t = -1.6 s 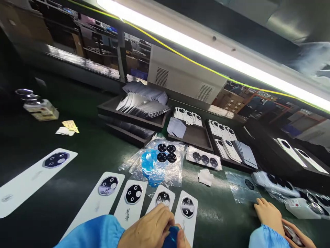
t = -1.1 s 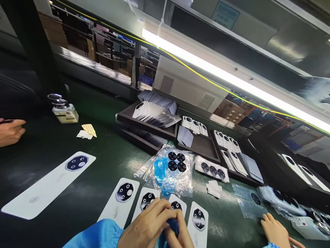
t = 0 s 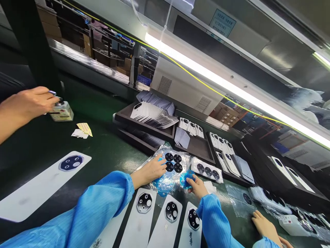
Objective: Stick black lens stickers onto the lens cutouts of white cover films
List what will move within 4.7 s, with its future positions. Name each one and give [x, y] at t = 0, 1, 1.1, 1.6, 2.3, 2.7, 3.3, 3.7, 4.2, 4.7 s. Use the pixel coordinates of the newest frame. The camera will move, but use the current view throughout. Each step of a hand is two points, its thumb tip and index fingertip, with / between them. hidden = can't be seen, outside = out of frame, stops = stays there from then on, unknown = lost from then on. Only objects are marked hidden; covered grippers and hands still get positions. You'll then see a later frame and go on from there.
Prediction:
blue backing film: [188, 179] [159, 163] [158, 163] [159, 161] [159, 162] hidden hidden hidden hidden hidden
white cover film: [112, 227] [112, 227] [112, 227] [112, 227] [112, 227] [112, 227] [111, 213] [146, 183] [162, 173] [162, 170]
black lens sticker: [169, 167] hidden hidden hidden [169, 165] [168, 165] [169, 165] [173, 164] [186, 176] [183, 176]
left hand: [163, 169]/[160, 174] [163, 182]/[168, 173] [163, 182]/[167, 173] [160, 182]/[166, 173] [152, 180]/[159, 172] [108, 197]/[122, 179] [115, 204]/[129, 175] [156, 160]/[150, 167] [166, 156]/[165, 159] [166, 154]/[165, 157]
right hand: [182, 174]/[184, 179] [151, 157]/[153, 156] [151, 159]/[152, 157] [157, 162]/[156, 160] [167, 165]/[168, 161] [168, 170]/[168, 162] [169, 171]/[166, 162] [174, 168]/[172, 160] [187, 183]/[186, 170] unknown

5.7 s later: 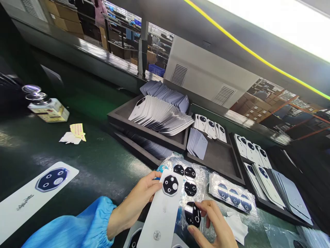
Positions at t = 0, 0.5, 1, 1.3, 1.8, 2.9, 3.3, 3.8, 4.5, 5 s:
white cover film: [163, 211] [167, 221] [166, 218] [166, 215] [167, 218] [166, 219] [163, 220] [157, 224] [157, 223] [156, 227]
black lens sticker: [192, 214] [183, 201] [190, 193] [190, 194] [176, 193] [174, 193] [173, 194] [170, 196] [170, 195] [168, 199]
left hand: [170, 182]/[169, 181] [174, 188]/[174, 185] [174, 189]/[172, 186] [174, 187]/[173, 183] [174, 186]/[174, 184] [172, 185]/[172, 185] [171, 185]/[169, 187] [172, 188]/[168, 189] [171, 186]/[167, 188] [167, 210]/[170, 179]
right hand: [192, 223]/[193, 205] [186, 209]/[185, 190] [191, 198]/[192, 184] [191, 198]/[192, 185] [177, 202]/[177, 185] [178, 199]/[174, 183] [177, 199]/[173, 183] [173, 201]/[171, 184] [182, 193]/[179, 185] [179, 198]/[175, 197]

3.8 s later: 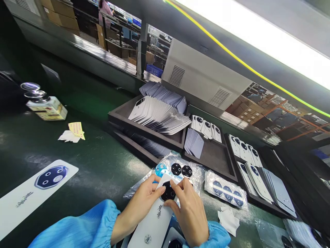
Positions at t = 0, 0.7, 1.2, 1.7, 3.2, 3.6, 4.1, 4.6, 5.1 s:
white cover film: [157, 216] [155, 216] [154, 221] [146, 222] [154, 229] [160, 216] [209, 146] [203, 146] [197, 147]
black lens sticker: [168, 192] [168, 191] [166, 194] [162, 195] [168, 197] [168, 176] [210, 142] hidden hidden
left hand: [171, 183]/[166, 185] [169, 181]/[165, 184] [166, 204]/[168, 176] [171, 193]/[168, 183] [172, 186]/[162, 195] [169, 167]/[167, 177] outside/[146, 211] outside/[147, 217] outside/[150, 220]
right hand: [171, 196]/[169, 180] [180, 189]/[177, 182] [177, 192]/[172, 192] [174, 193]/[169, 197] [176, 185]/[177, 194] [170, 207]/[168, 198] [205, 142]/[209, 142] unknown

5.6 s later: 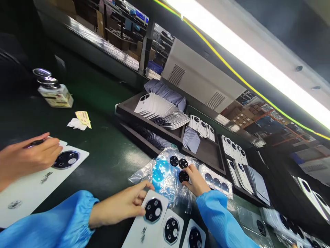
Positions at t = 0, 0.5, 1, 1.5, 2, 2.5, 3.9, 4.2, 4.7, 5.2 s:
white cover film: [145, 227] [159, 204] [162, 197] [161, 197] [160, 199] [158, 200] [160, 202] [159, 202] [159, 202] [156, 203]
black lens sticker: [184, 177] [185, 176] [182, 185] [181, 186] [176, 186] [166, 187] [166, 188] [166, 188] [165, 189] [163, 188]
left hand: [146, 216]/[156, 195] [163, 189]/[164, 180] [162, 187]/[165, 178] [163, 187]/[166, 178] [163, 187]/[166, 177] [161, 188]/[167, 178] [161, 189]/[166, 179] [161, 189]/[167, 179] [161, 188]/[168, 178] [165, 179]/[165, 177]
right hand: [183, 183]/[180, 172] [185, 182]/[183, 170] [185, 192]/[181, 177] [184, 193]/[180, 179] [178, 193]/[176, 179] [169, 196]/[165, 179] [169, 197]/[165, 181] [170, 197]/[165, 180] [167, 198]/[164, 180] [165, 197]/[163, 178]

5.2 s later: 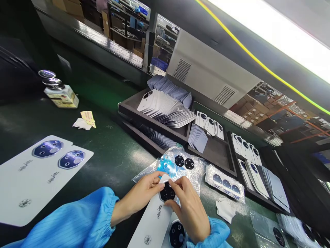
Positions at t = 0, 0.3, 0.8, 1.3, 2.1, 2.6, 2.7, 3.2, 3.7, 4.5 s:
white cover film: [157, 216] [155, 216] [151, 214] [149, 214] [149, 213] [149, 211] [149, 211] [148, 213] [147, 214] [160, 211]
black lens sticker: [168, 192] [168, 192] [167, 192] [165, 193] [163, 191] [163, 189] [163, 188] [163, 188] [162, 189] [168, 185]
left hand: [169, 182]/[170, 179] [170, 184]/[172, 179] [165, 190]/[170, 173] [165, 184]/[169, 172] [163, 180]/[167, 170] [162, 177]/[166, 168] [162, 176]/[165, 166] [168, 192]/[166, 171] [166, 195]/[165, 171] [169, 182]/[171, 170]
right hand: [170, 200]/[168, 180] [166, 197]/[168, 177] [164, 195]/[168, 178] [161, 196]/[165, 178] [165, 202]/[171, 177] [175, 189]/[175, 173] [179, 184]/[175, 177] [174, 188]/[172, 194] [174, 189]/[171, 195] [173, 190]/[178, 178]

